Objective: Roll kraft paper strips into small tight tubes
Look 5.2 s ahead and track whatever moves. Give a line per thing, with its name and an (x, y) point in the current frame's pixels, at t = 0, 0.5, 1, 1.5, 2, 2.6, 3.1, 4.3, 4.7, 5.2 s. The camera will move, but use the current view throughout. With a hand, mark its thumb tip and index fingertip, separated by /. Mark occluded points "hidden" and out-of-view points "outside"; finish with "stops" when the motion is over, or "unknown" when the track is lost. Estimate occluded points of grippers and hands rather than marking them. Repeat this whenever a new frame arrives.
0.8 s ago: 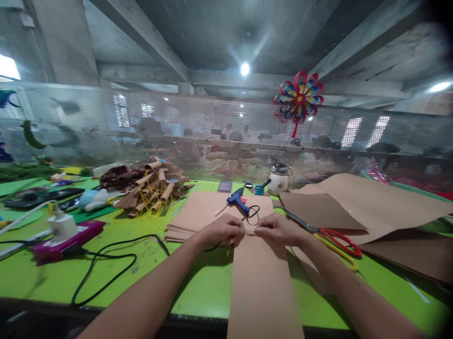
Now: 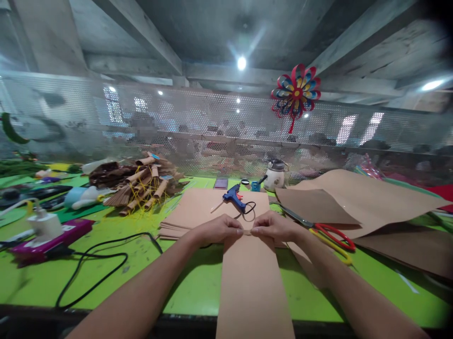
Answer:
long kraft paper strip: (253, 284) (257, 289) (258, 290) (260, 286) (261, 280) (267, 280) (266, 277) (247, 291) (256, 293) (259, 293)
left hand: (245, 234)/(243, 241) (246, 229)/(235, 238) (246, 228)/(235, 238) (240, 219)/(234, 230) (244, 221)/(238, 228) (250, 225)/(245, 231) (245, 210)/(250, 217) (243, 223)/(242, 226) (247, 222)/(250, 229) (251, 228)/(247, 238)
right hand: (253, 233)/(258, 239) (258, 230)/(260, 235) (252, 232)/(256, 237) (265, 220)/(269, 226) (263, 218)/(267, 222) (266, 230)/(253, 221) (261, 217)/(261, 221) (255, 224)/(248, 219) (253, 227)/(245, 224) (252, 228)/(246, 228)

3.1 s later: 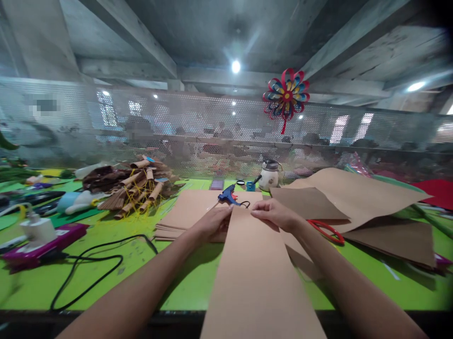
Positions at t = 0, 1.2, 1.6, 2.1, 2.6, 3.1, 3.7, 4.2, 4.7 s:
long kraft paper strip: (258, 271) (240, 286) (248, 287) (251, 286) (249, 284) (246, 280) (248, 277) (247, 280) (244, 279)
left hand: (237, 209)/(243, 215) (236, 222)/(235, 225) (239, 220)/(243, 227) (243, 226)/(240, 236) (242, 224)/(234, 234) (241, 223)/(237, 231) (243, 223)/(241, 231) (243, 228)/(240, 233) (242, 229)/(236, 236)
right hand: (252, 214)/(254, 219) (247, 222)/(241, 218) (245, 224)/(238, 222) (244, 226)/(239, 226) (249, 220)/(250, 228) (248, 217)/(253, 229) (247, 221)/(254, 228) (243, 222)/(251, 231) (252, 217)/(256, 231)

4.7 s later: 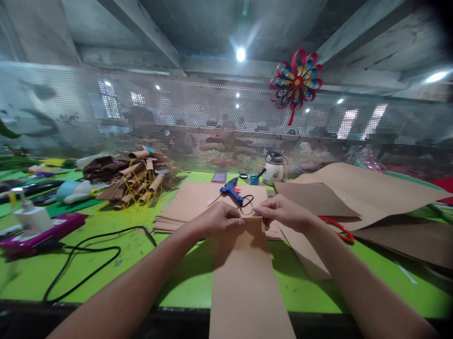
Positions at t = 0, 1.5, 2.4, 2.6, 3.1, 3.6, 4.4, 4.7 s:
long kraft paper strip: (246, 278) (246, 279) (244, 280) (245, 280) (245, 280) (248, 279) (255, 277) (258, 277)
left hand: (245, 224)/(238, 230) (246, 224)/(238, 233) (246, 220)/(238, 229) (246, 221)/(237, 230) (248, 221)/(235, 230) (244, 218)/(229, 225) (242, 215)/(231, 226) (239, 216)/(231, 225)
right hand: (256, 212)/(260, 227) (249, 222)/(254, 231) (255, 216)/(262, 227) (251, 220)/(257, 230) (248, 220)/(248, 227) (252, 215)/(260, 225) (258, 213)/(270, 224) (258, 213)/(269, 222)

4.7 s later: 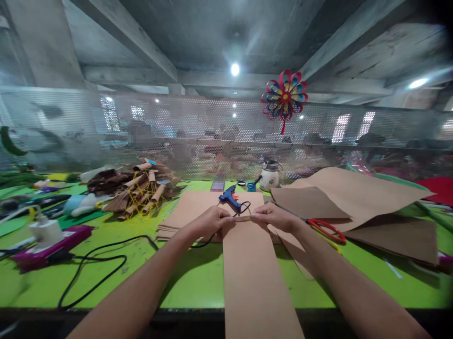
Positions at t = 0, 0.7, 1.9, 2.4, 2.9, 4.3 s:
long kraft paper strip: (256, 277) (258, 277) (245, 271) (245, 280) (244, 279) (251, 280)
left hand: (237, 221)/(230, 230) (237, 218)/(227, 226) (248, 222)/(250, 228) (243, 222)/(243, 221) (236, 220)/(235, 220) (242, 222)/(238, 231)
right hand: (254, 217)/(265, 226) (256, 215)/(268, 222) (255, 216)/(252, 216) (248, 220)/(246, 225) (249, 219)/(246, 216) (245, 222)/(242, 221)

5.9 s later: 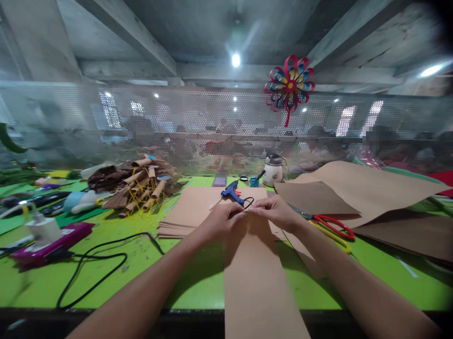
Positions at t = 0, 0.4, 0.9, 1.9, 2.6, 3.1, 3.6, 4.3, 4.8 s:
long kraft paper strip: (256, 274) (261, 276) (253, 275) (247, 279) (248, 278) (248, 272) (254, 268) (262, 290) (269, 294)
left hand: (246, 214)/(245, 217) (248, 217)/(241, 227) (245, 218)/(240, 228) (243, 218)/(233, 228) (242, 217)/(231, 226) (243, 221)/(235, 231) (238, 221)/(232, 230) (245, 227)/(234, 234) (249, 223)/(236, 232)
right hand: (252, 211)/(250, 217) (252, 214)/(249, 219) (250, 216)/(245, 218) (254, 214)/(264, 227) (254, 216)/(262, 226) (248, 220)/(259, 226) (252, 216)/(262, 222) (254, 224)/(265, 228) (258, 221)/(270, 225)

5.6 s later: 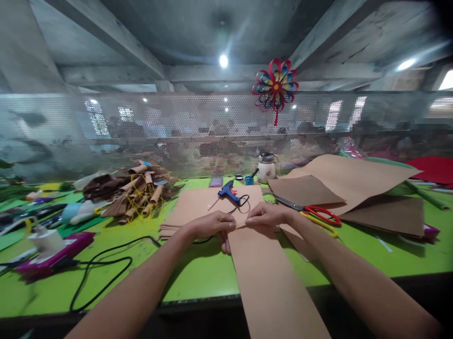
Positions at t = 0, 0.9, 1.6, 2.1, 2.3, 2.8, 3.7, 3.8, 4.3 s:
long kraft paper strip: (269, 280) (251, 257) (262, 255) (265, 254) (264, 255) (277, 252) (252, 262) (250, 262) (238, 256)
left hand: (237, 227)/(232, 233) (239, 221)/(237, 229) (236, 217)/(229, 227) (236, 218)/(231, 226) (234, 213)/(229, 224) (232, 209)/(231, 219) (232, 203)/(238, 212) (241, 217)/(240, 218) (232, 215)/(233, 216)
right hand: (249, 223)/(256, 229) (245, 217)/(256, 223) (250, 208)/(262, 215) (254, 203)/(268, 212) (255, 201)/(269, 211) (260, 191)/(251, 194) (243, 217)/(255, 222) (241, 219)/(253, 223) (244, 216)/(237, 219)

